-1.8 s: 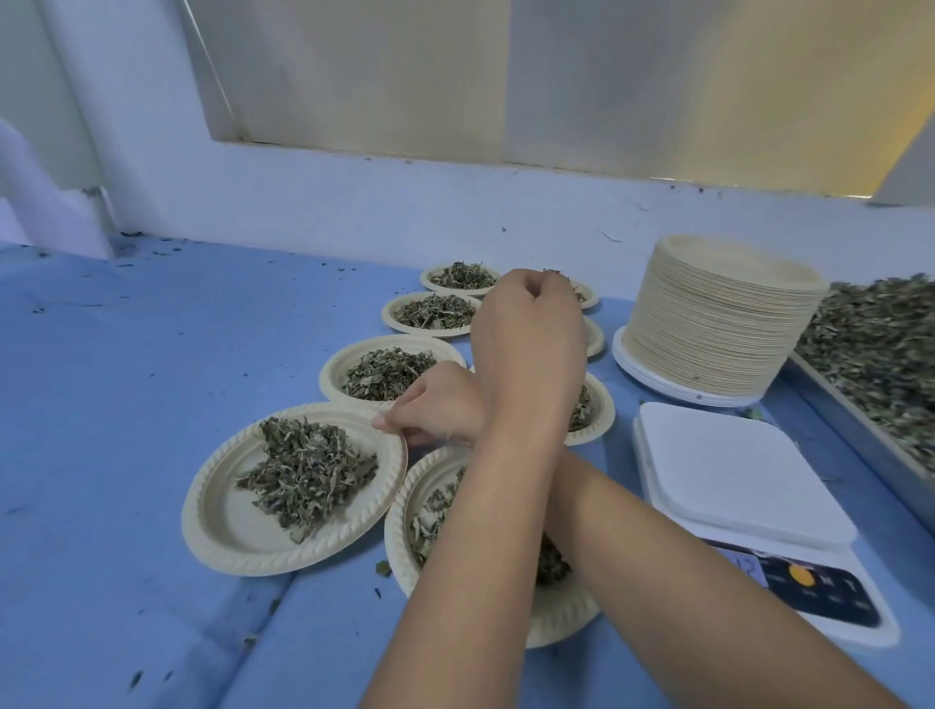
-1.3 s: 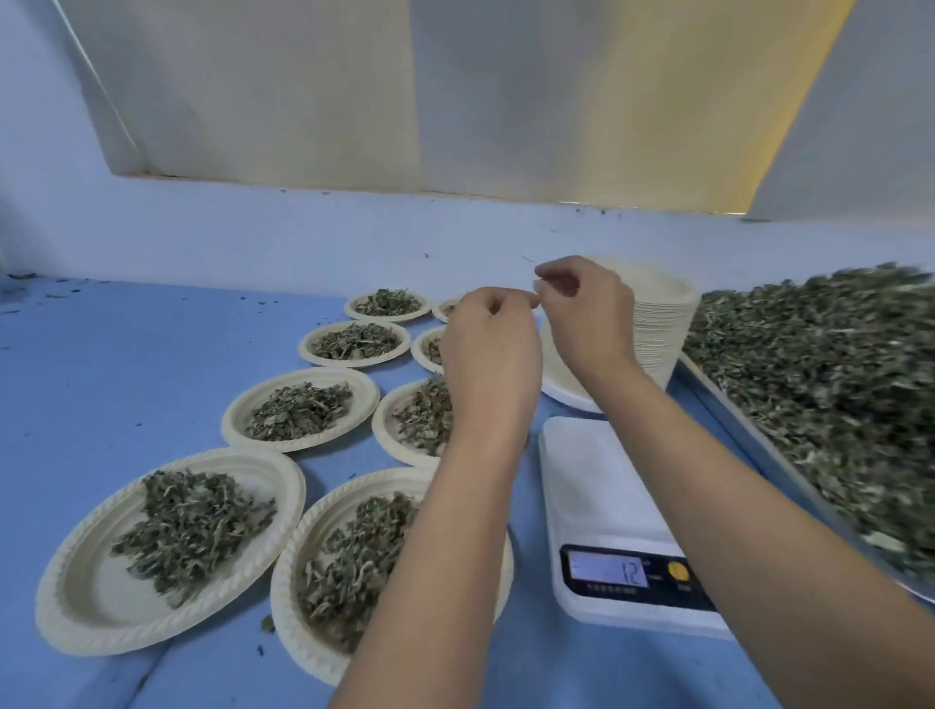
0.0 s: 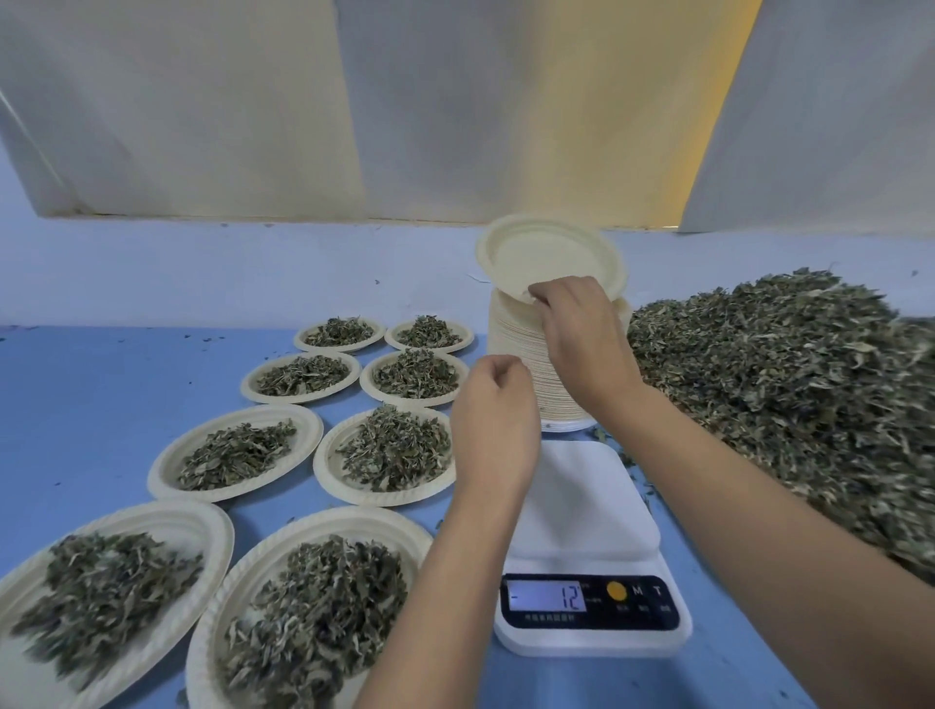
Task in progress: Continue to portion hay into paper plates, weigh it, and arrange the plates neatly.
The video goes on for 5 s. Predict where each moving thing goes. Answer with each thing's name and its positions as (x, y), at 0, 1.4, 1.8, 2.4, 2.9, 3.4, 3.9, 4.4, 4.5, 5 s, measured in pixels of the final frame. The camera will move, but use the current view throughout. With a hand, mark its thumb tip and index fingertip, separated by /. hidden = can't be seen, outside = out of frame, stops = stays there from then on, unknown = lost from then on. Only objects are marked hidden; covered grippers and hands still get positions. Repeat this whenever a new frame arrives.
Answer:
paper plate: (551, 260) (563, 485) (569, 492) stops
handful of hay: hidden hidden hidden hidden hidden (755, 410) (638, 347) (561, 424) (563, 426) (548, 416)
left hand: (512, 359)/(523, 349) (454, 423)/(461, 459) (506, 376)/(510, 413) (648, 384)/(644, 413) (659, 390)/(656, 426) (637, 390)/(657, 419) (509, 354)/(520, 348) (548, 370)/(552, 367) (565, 380)/(559, 380) (525, 386)/(516, 373)
right hand: (558, 308)/(543, 289) (641, 430)/(642, 457) (726, 446)/(734, 418) (697, 428)/(695, 399) (706, 455)/(713, 450) (739, 404)/(737, 391) (645, 297)/(633, 296) (525, 425)/(539, 370) (529, 431)/(543, 380) (528, 438)/(535, 385)

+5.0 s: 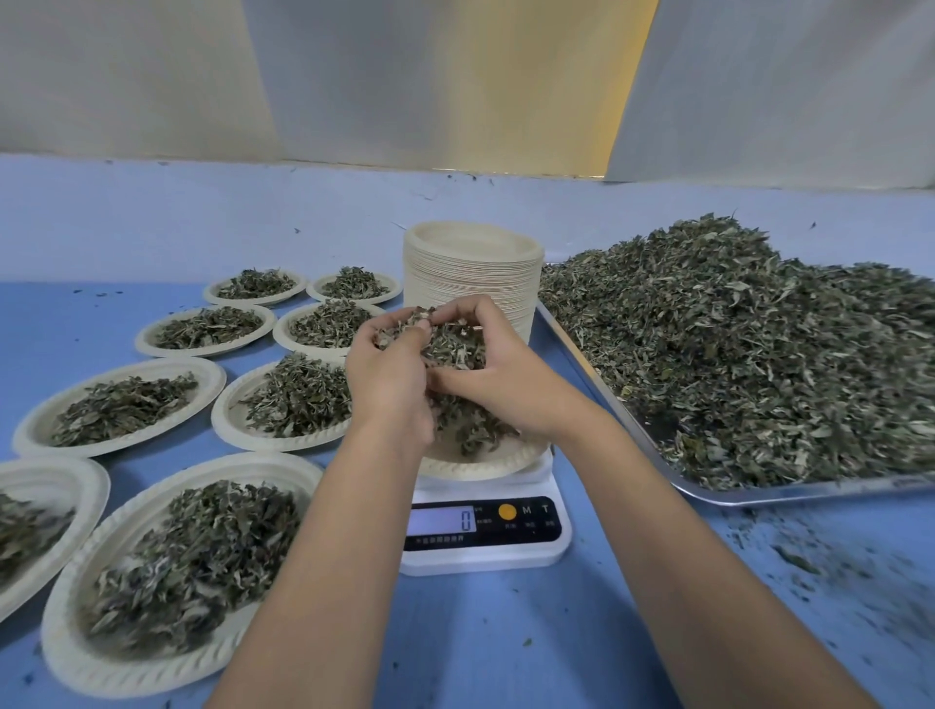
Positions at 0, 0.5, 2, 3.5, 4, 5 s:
handful of hay: (446, 351) (429, 354) (421, 328) (398, 323) (396, 323) (382, 324)
left hand: (425, 323)/(413, 309) (394, 309)/(378, 297) (418, 310)/(404, 291) (390, 305)/(382, 287) (389, 306)/(379, 286) (381, 308)/(368, 290)
right hand: (423, 373)/(432, 320) (463, 367)/(458, 346) (418, 344)/(420, 294) (460, 311)/(460, 300) (462, 298)/(468, 325) (453, 322)/(447, 302)

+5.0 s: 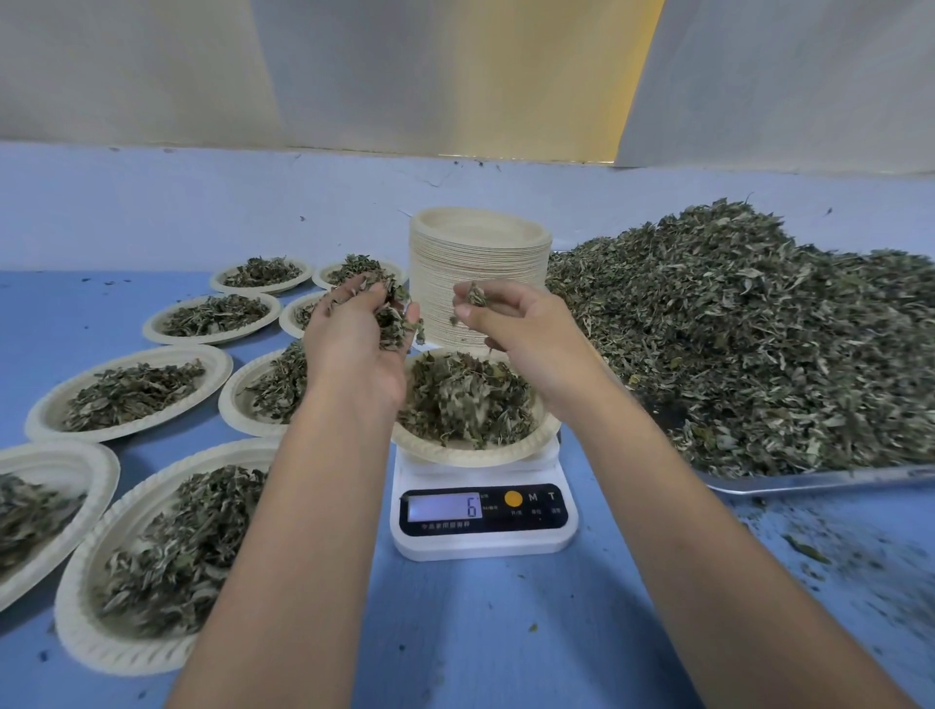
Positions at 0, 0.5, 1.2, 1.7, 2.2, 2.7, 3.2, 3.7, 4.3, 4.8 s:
handful of hay: (387, 310) (389, 310) (391, 310) (428, 312) (579, 276) hidden hidden hidden hidden hidden
left hand: (387, 294)/(373, 276) (388, 295)/(377, 276) (389, 294)/(381, 276) (425, 294)/(416, 277) (594, 269)/(588, 250) (703, 289)/(707, 337) (703, 305)/(689, 304) (684, 314)/(674, 292) (372, 301)/(392, 273) (385, 348)/(381, 327)
right hand: (459, 308)/(453, 287) (474, 299)/(458, 284) (475, 295)/(454, 281) (474, 293)/(456, 282) (607, 283)/(598, 259) (717, 336)/(673, 335) (678, 333)/(667, 316) (685, 325)/(691, 291) (562, 293)/(525, 299) (526, 337)/(513, 341)

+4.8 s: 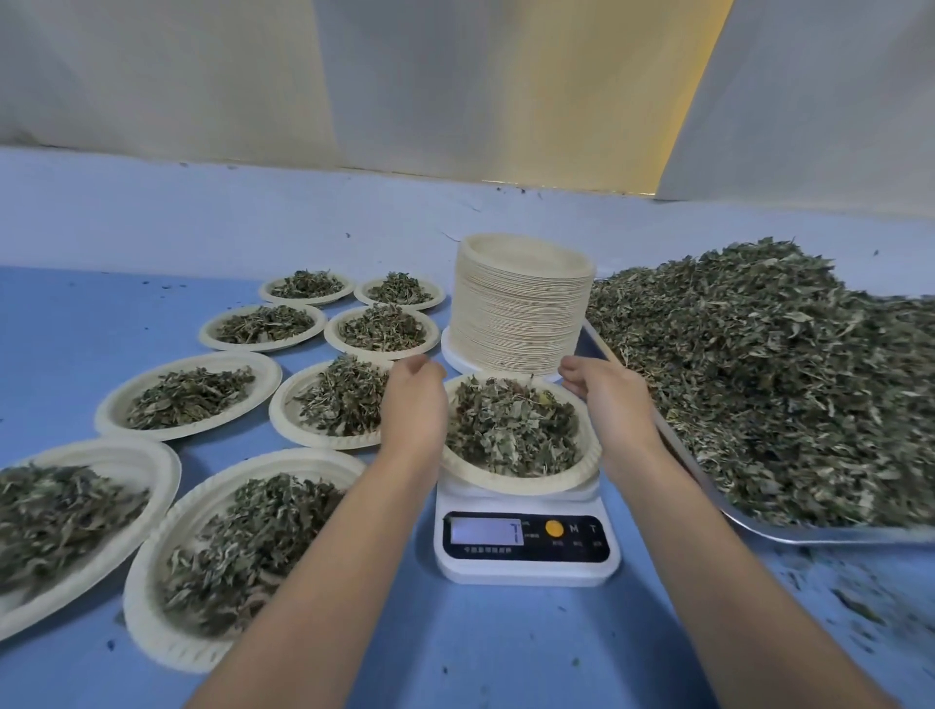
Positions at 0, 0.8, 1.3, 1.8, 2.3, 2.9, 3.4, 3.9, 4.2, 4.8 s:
paper plate: (514, 433) (298, 295) (180, 271) (192, 288) (202, 278) (209, 279) stops
left hand: (433, 369)/(428, 347) (224, 291)/(221, 288) (145, 294)/(143, 296) (171, 301)/(180, 307) (194, 283)/(199, 295) (185, 285)/(186, 292) (225, 273)/(243, 277) (428, 268)/(451, 263) (451, 285)/(477, 276) (464, 292)/(486, 286)
right hand: (570, 366)/(555, 369) (373, 309)/(374, 310) (295, 264)/(284, 270) (290, 274)/(283, 273) (291, 279)/(271, 270) (298, 286)/(276, 278) (305, 263)/(280, 252) (507, 250)/(503, 259) (510, 262)/(510, 274) (541, 267)/(512, 261)

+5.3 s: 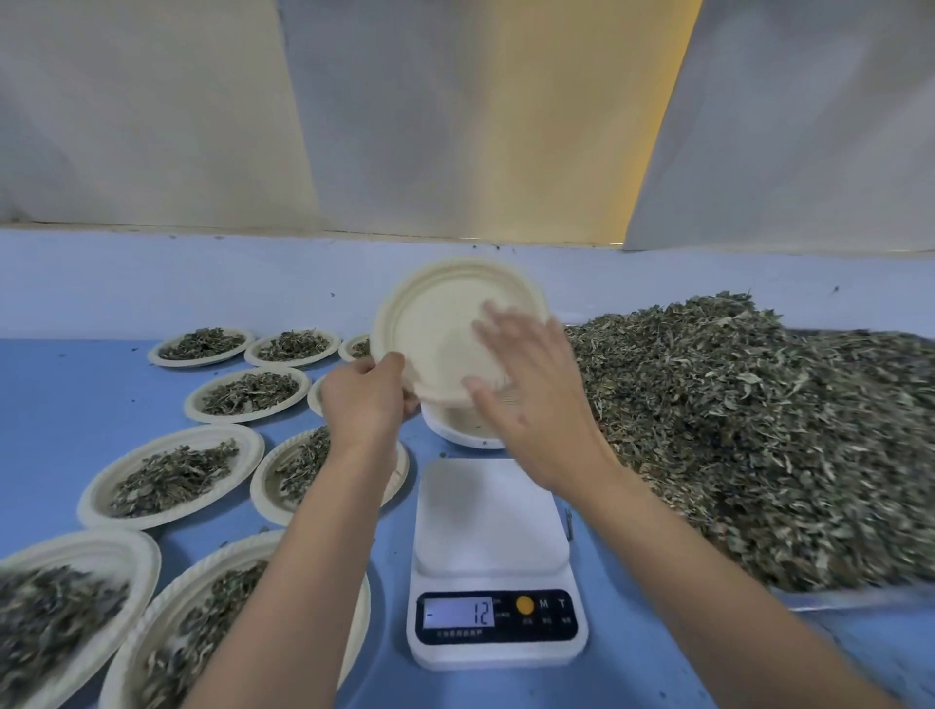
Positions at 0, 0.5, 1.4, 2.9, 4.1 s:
paper plate: (460, 330) (484, 470) (489, 512) stops
handful of hay: hidden hidden hidden (651, 425) (484, 457)
left hand: (392, 363)/(400, 376) (374, 416)/(406, 461) (444, 418)/(464, 436) (547, 408)/(583, 426) (409, 364)/(448, 370)
right hand: (473, 369)/(477, 321) (563, 431)/(537, 447) (660, 452)/(650, 424) (639, 416)/(643, 423) (460, 454)/(467, 426)

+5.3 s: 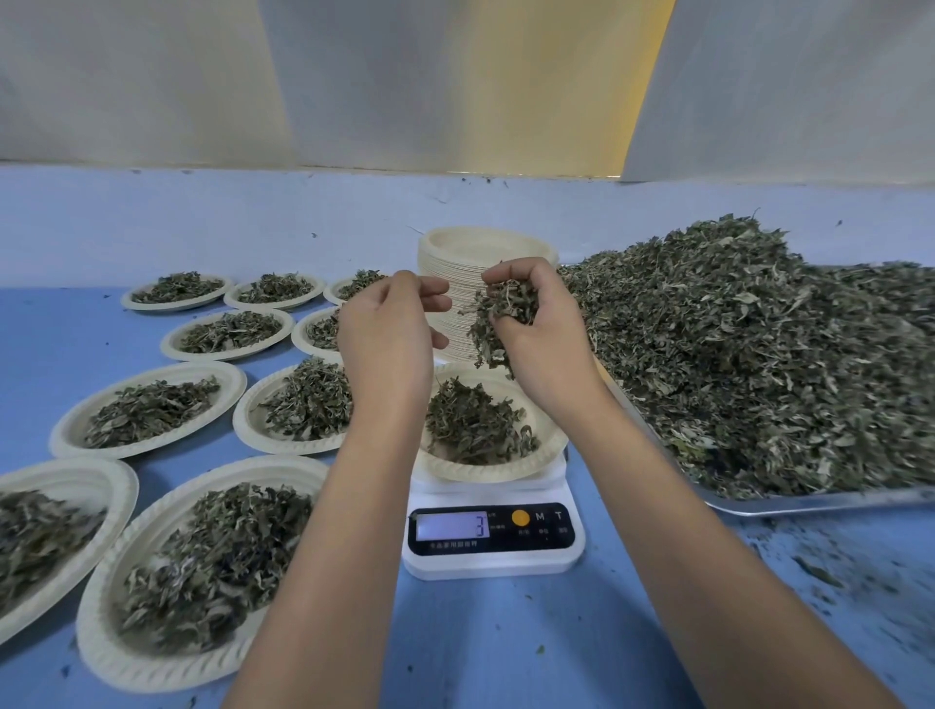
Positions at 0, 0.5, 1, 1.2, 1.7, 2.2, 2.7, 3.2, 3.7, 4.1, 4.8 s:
handful of hay: (504, 317) (494, 323) (494, 317) (504, 302) (503, 304) (496, 314) (492, 321) (499, 317) (509, 302) (510, 297) (504, 303)
right hand: (502, 321)/(486, 277) (502, 325)/(479, 283) (483, 328)/(462, 300) (494, 314)/(476, 281) (490, 312)/(476, 282) (480, 309)/(466, 291) (477, 301)/(457, 308) (478, 298)/(458, 311) (496, 293)/(476, 304) (496, 286)/(475, 301) (483, 289)/(454, 306)

